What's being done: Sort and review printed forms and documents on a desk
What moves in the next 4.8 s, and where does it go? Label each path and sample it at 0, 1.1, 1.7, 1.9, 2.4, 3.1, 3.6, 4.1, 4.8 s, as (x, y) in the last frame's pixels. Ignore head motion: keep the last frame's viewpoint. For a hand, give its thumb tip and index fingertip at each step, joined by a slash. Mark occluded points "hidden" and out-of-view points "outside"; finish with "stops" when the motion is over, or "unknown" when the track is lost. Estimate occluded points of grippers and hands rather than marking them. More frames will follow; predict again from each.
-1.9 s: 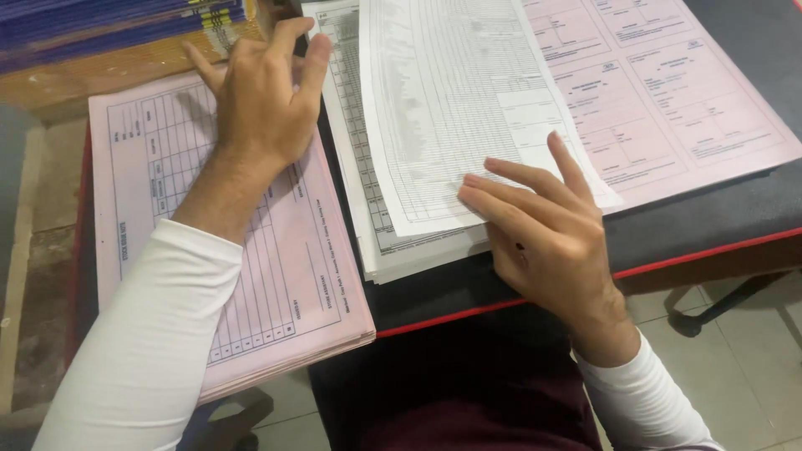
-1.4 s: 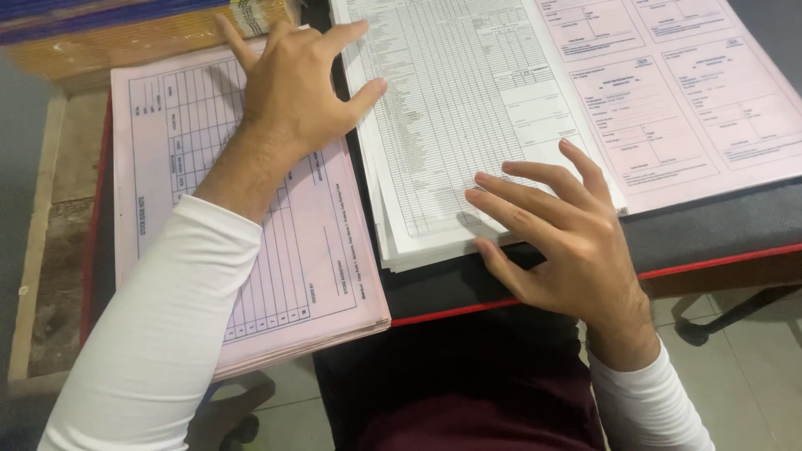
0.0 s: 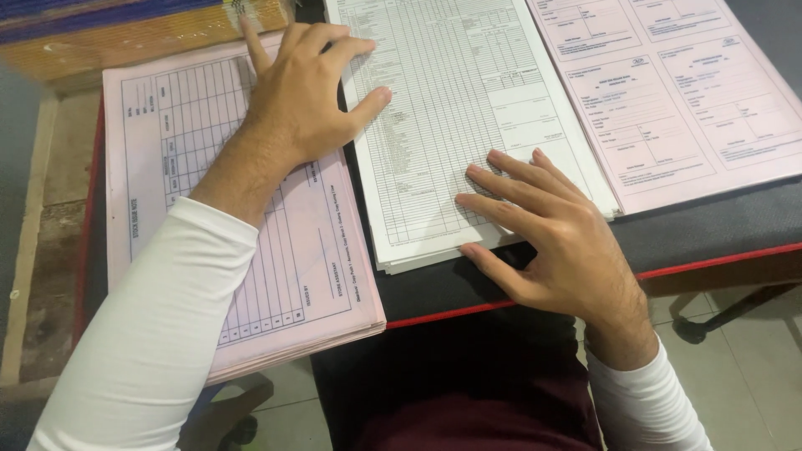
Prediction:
white form with dense checklist table: (457, 113) (437, 123) stops
pink form with four panels: (645, 63) (686, 67) (691, 63) (646, 69) (458, 117) (194, 203) (205, 203) (213, 187) (221, 184)
left hand: (389, 94)/(373, 50) (376, 95)/(360, 48) (366, 89)/(351, 37) (370, 77)/(364, 1) (379, 119)/(387, 109) (27, 40)/(19, 78) (96, 103)/(59, 119) (100, 104)/(60, 102) (109, 88)/(79, 108)
right hand: (463, 249)/(458, 200) (658, 165)/(665, 121) (695, 166)/(687, 149) (675, 190)/(657, 170) (501, 230)/(500, 225) (295, 326)/(269, 320) (244, 351)/(230, 322) (229, 372)/(220, 321) (234, 370)/(226, 327)

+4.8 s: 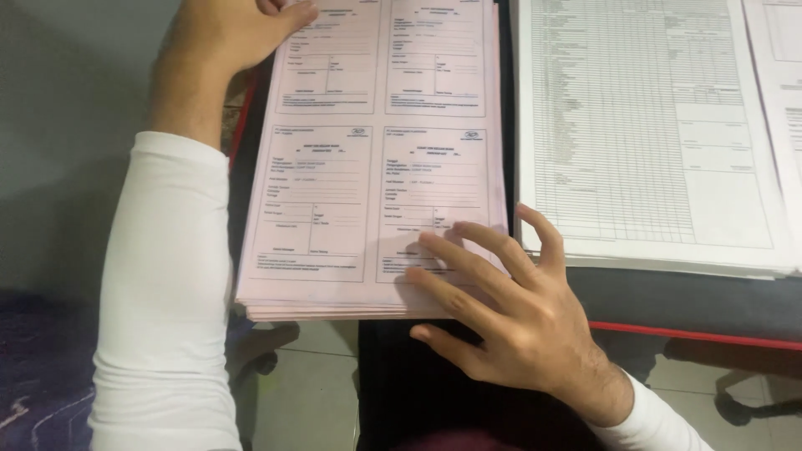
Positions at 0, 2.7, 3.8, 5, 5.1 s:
pink form with four panels: (380, 132) (399, 138) stops
white material request form with two tables: (779, 113) (718, 98) (743, 114) stops
left hand: (317, 9)/(281, 22) (286, 19)/(263, 22) (592, 102)/(564, 36) (564, 107)/(553, 55) (566, 106)/(558, 55)
right hand: (405, 318)/(412, 275) (791, 251)/(785, 243) (663, 307)/(737, 213) (718, 268)/(760, 217) (792, 257)/outside

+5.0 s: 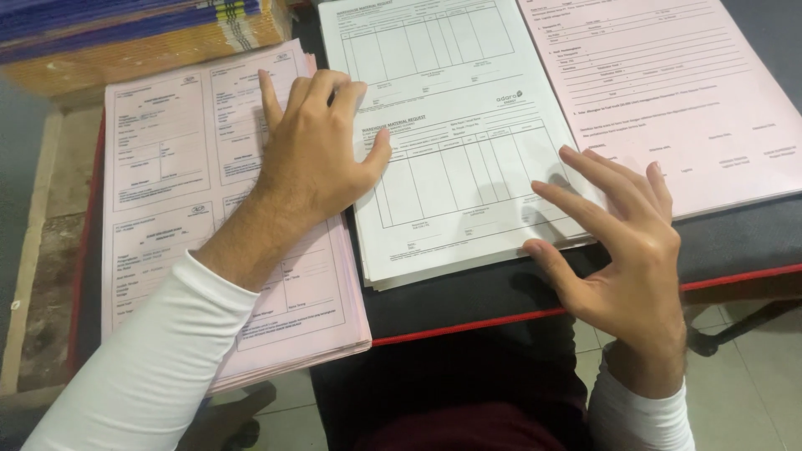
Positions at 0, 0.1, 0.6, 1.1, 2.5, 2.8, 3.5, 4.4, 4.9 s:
pink Berita Acara form: (652, 75) (652, 75) (652, 75) (655, 82) (381, 163) (253, 205) (193, 239) (213, 219) (213, 230)
left hand: (385, 135)/(363, 94) (386, 134)/(367, 93) (370, 146)/(350, 103) (374, 151)/(353, 106) (332, 153)/(348, 102) (209, 213)/(182, 143) (254, 425)/(195, 288) (248, 368)/(194, 272) (195, 373)/(139, 272)
right hand: (526, 241)/(537, 192) (567, 219)/(577, 177) (592, 197)/(598, 161) (638, 186)/(638, 149) (434, 312)/(442, 277) (420, 307)/(405, 319) (321, 355)/(295, 349) (329, 349)/(319, 290) (582, 209)/(606, 162)

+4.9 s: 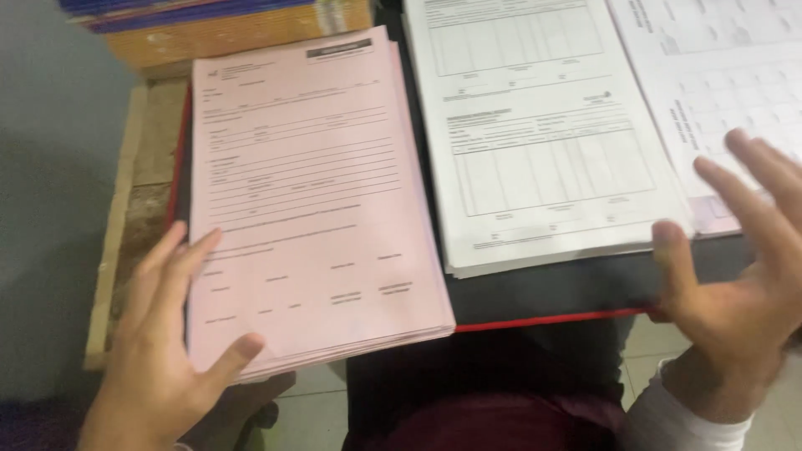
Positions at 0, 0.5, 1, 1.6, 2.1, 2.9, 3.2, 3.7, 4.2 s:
white sheet with box grid and bold headings: (721, 69) (735, 90) (757, 90) (786, 80) (583, 135) (531, 113) (528, 112) (524, 113) (538, 104)
left hand: (258, 339)/(212, 238) (382, 284)/(358, 155) (468, 208)/(459, 166) (455, 199)/(449, 166) (433, 143)/(423, 99) (453, 190)/(440, 127) (456, 197)/(447, 135) (449, 190)/(444, 133) (458, 191)/(444, 126)
right hand: (665, 216)/(700, 168) (673, 216)/(694, 180) (694, 208)/(699, 173) (789, 171)/(777, 142) (545, 239)/(512, 234) (468, 275)/(472, 224) (467, 281)/(472, 216) (471, 273)/(479, 206) (490, 219)/(475, 138)

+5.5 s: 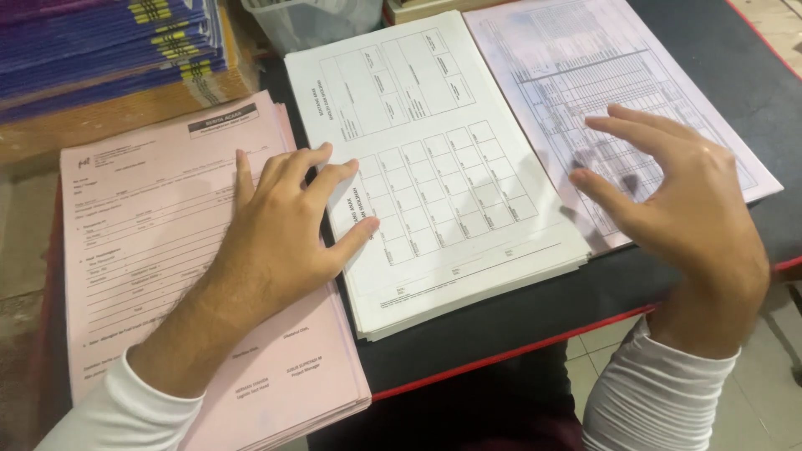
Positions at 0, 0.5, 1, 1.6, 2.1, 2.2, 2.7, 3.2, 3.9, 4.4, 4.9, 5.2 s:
lilac-pink form with dense table: (601, 100) (619, 101) (617, 97) (518, 116) (397, 177) (396, 174) (304, 230) (296, 237) (294, 243) (315, 230) (346, 252) (346, 252)
left hand: (372, 225)/(351, 166) (370, 223)/(349, 164) (372, 206)/(353, 153) (295, 71)/(283, 46) (354, 95)/(311, 17) (316, 102)/(293, 84) (229, 173)/(162, 145) (216, 186)/(202, 197) (237, 171)/(183, 161) (254, 201)/(225, 134) (237, 188)/(208, 144) (245, 134)/(206, 159)
right hand: (577, 180)/(588, 122) (592, 213)/(612, 155) (692, 218)/(674, 144) (576, 196)/(538, 194) (411, 286)/(392, 270) (427, 283)/(397, 269) (385, 369)/(372, 288) (388, 374)/(365, 283) (381, 373)/(358, 290) (390, 399)/(359, 301) (635, 192)/(650, 150) (638, 193)/(652, 152)

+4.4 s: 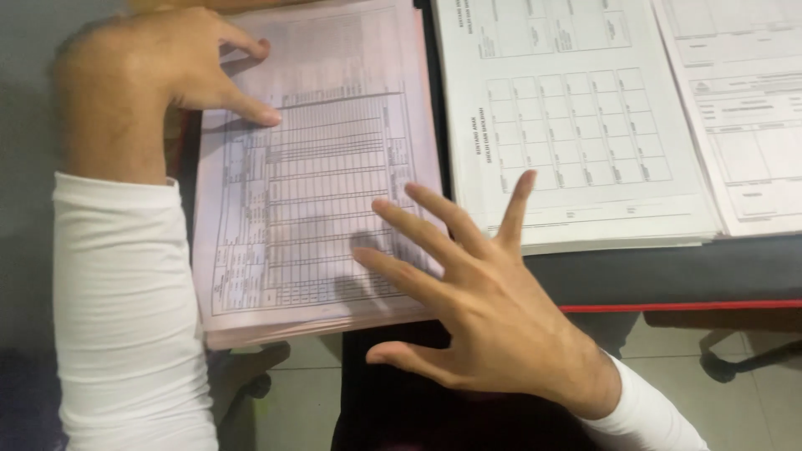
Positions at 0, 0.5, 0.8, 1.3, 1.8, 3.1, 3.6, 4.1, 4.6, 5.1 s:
lilac-pink form with dense table: (320, 163) (346, 196) stops
white form with logo and boxed fields: (746, 94) (746, 94) (746, 94) (746, 94) (761, 129) (760, 129) (781, 140) (793, 142) (743, 129) (572, 127)
left hand: (277, 128)/(261, 50) (264, 112)/(246, 61) (283, 56)/(239, 75) (368, 86)/(326, 27) (396, 161)/(403, 96) (395, 182)/(422, 102) (394, 178)/(419, 102) (394, 178)/(421, 100) (415, 163)/(432, 102) (417, 164)/(438, 101)
right hand: (367, 363)/(355, 253) (712, 203)/(748, 156) (716, 205)/(751, 159) (710, 219)/(743, 169) (729, 217)/(752, 176) (749, 214)/(760, 180) outside outside outside (524, 286)/(540, 238)

